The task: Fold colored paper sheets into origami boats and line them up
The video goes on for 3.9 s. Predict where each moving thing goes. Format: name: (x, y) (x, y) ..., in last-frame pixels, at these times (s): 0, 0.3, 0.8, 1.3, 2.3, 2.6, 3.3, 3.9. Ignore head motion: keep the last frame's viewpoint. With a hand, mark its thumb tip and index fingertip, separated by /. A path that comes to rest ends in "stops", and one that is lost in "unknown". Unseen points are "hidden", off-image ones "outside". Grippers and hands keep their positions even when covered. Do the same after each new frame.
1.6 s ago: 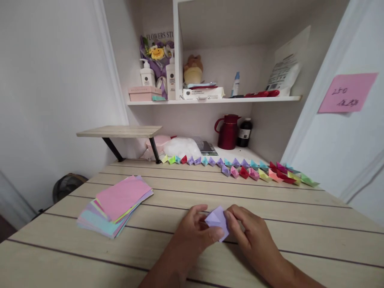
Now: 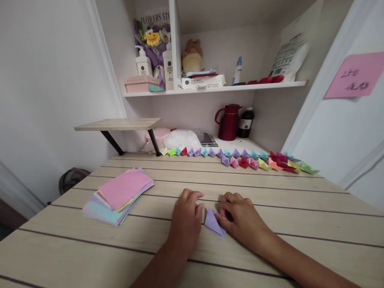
folded purple paper: (213, 223) (219, 225) (221, 227) stops
left hand: (198, 208)/(206, 200) (214, 223)/(220, 217) (214, 227)/(223, 225) (221, 238)/(219, 229) (219, 222)/(224, 223) (219, 225)/(224, 222) (214, 219)/(214, 222) (214, 217)/(212, 224)
right hand: (217, 214)/(224, 222) (218, 212)/(227, 220) (225, 218)/(218, 219) (235, 236)/(220, 226) (230, 225)/(224, 222) (229, 223)/(228, 228) (228, 215)/(228, 221) (225, 214)/(232, 218)

